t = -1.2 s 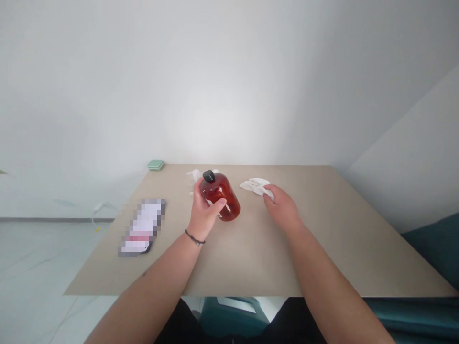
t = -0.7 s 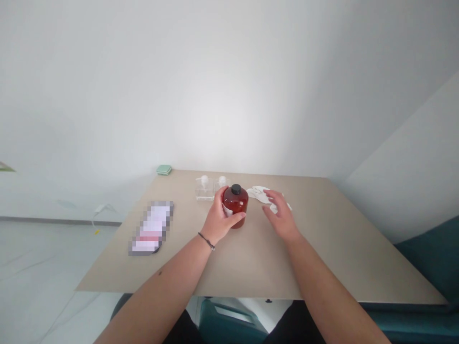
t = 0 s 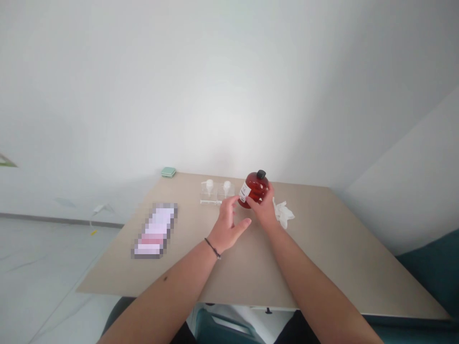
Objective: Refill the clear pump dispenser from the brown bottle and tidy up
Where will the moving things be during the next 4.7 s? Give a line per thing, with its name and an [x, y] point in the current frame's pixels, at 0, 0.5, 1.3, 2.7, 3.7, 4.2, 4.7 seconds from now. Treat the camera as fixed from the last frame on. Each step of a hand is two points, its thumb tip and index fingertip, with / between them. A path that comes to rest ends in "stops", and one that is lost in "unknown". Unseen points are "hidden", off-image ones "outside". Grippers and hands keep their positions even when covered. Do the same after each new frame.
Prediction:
brown bottle with black cap: [255, 189] [247, 190] stops
left hand: [248, 220]/[240, 199] [255, 237]/[256, 234] [248, 229]/[251, 228] [195, 250]/[190, 230] stops
right hand: [247, 198]/[264, 181] [239, 199]/[254, 184] [260, 202]/[265, 193] [258, 220]/[257, 221] stops

